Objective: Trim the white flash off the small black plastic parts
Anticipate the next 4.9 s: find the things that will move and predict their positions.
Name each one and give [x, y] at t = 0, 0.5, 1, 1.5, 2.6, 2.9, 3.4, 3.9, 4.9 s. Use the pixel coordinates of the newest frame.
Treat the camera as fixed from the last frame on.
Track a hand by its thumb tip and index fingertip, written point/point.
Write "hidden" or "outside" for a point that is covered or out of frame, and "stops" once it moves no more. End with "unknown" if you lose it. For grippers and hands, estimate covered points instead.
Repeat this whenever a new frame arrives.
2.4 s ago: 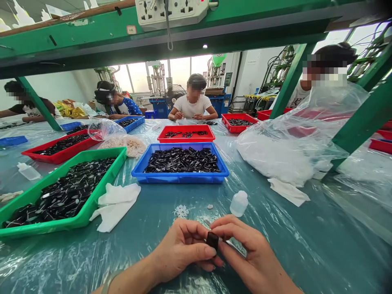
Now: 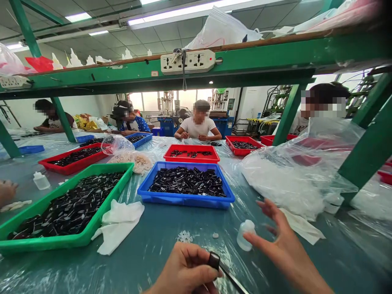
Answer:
small black plastic part: [214, 261] [211, 255] [215, 264] [217, 274] [222, 284] [221, 284] [221, 285] [224, 291] [223, 290]
small translucent white squeeze bottle: [246, 235] [246, 233] [243, 239] [239, 251] [237, 263] [237, 265] [239, 266] [240, 263] [243, 267]
left hand: [222, 269]/[221, 272] [221, 265]/[219, 269] [221, 277]/[223, 276] [224, 289]/[224, 285] outside outside outside outside outside
right hand: [248, 226]/[260, 201] [240, 240]/[236, 227] [235, 244]/[230, 223] [243, 253]/[226, 234] [256, 250]/[228, 242] [257, 249]/[229, 243] [255, 250]/[233, 245] [253, 256]/[231, 245] [258, 259]/[234, 250]

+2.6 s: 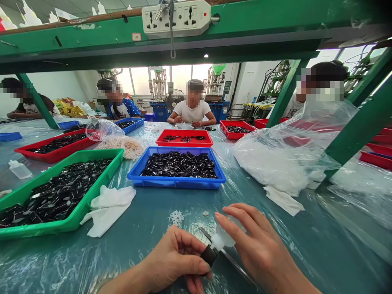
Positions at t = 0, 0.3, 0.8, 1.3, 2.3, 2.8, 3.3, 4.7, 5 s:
small black plastic part: [209, 256] [208, 255] [209, 256] [211, 262] [210, 260] [212, 264] [211, 262] [213, 266] [212, 262]
left hand: [212, 270]/[213, 272] [212, 269]/[213, 270] [210, 269]/[214, 270] [213, 273]/[215, 276] [211, 273]/[215, 275] [213, 276]/[217, 279] [213, 275]/[215, 278] [215, 279]/[217, 282] [213, 276]/[216, 278]
right hand: [243, 224]/[217, 218] [244, 224]/[218, 220] [242, 225]/[221, 221] [240, 230]/[219, 222] [245, 233]/[222, 226] [240, 229]/[220, 225] [242, 230]/[221, 223] stops

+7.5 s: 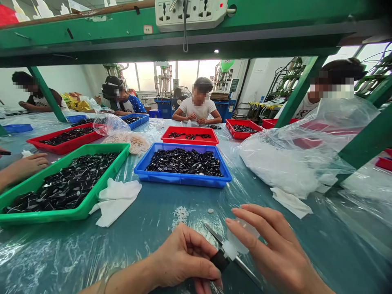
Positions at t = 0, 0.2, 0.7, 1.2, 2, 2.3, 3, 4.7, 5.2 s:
small black plastic part: [220, 261] [220, 262] [217, 254] [220, 262] [218, 255] [219, 261] [221, 263] hidden [182, 201]
small translucent white squeeze bottle: [238, 240] [236, 239] [238, 239] [236, 240] [239, 239] [236, 238] [235, 239] [237, 212] [240, 207]
right hand: [252, 231]/[229, 225] [249, 231]/[227, 224] [253, 233]/[229, 224] [248, 231]/[227, 224] [252, 234]/[229, 225] [249, 230]/[227, 223] [251, 231]/[228, 225] [245, 222]/[241, 201] [198, 219]/[187, 216]

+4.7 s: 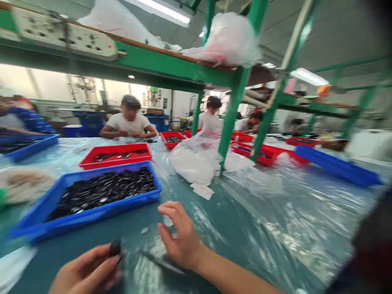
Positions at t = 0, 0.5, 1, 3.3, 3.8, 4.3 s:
small black plastic part: hidden [97, 242] [100, 247] hidden hidden [107, 244]
right hand: [163, 227]/[158, 211] [127, 250]/[113, 255] unknown

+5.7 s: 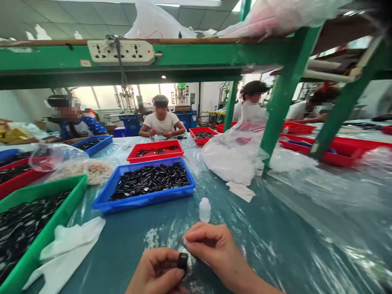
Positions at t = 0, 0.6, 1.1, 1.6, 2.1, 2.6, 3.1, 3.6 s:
small black plastic part: [183, 262] [176, 260] [170, 248] [155, 234] [175, 258] [179, 264] [177, 259] [177, 260]
left hand: [185, 271]/[186, 267] [182, 266]/[183, 270] [173, 249]/[174, 252] [151, 224]/[162, 233] [178, 260]/[182, 261] [181, 274]/[182, 270] [179, 266]/[182, 269] [178, 268]/[181, 273]
right hand: [184, 246]/[181, 244] [178, 259]/[168, 259] [178, 252]/[169, 239] [170, 269]/[170, 288] [183, 240]/[182, 250] [183, 252]/[183, 270] [186, 254]/[175, 254] [186, 256]/[176, 256]

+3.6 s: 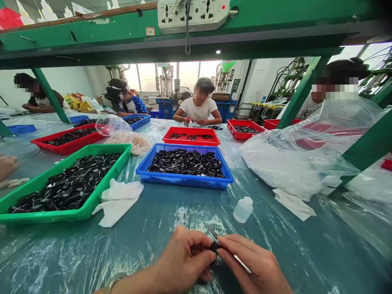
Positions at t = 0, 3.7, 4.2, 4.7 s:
left hand: [215, 255]/[218, 260] [181, 166]/[181, 167] [180, 161]/[181, 162] unknown

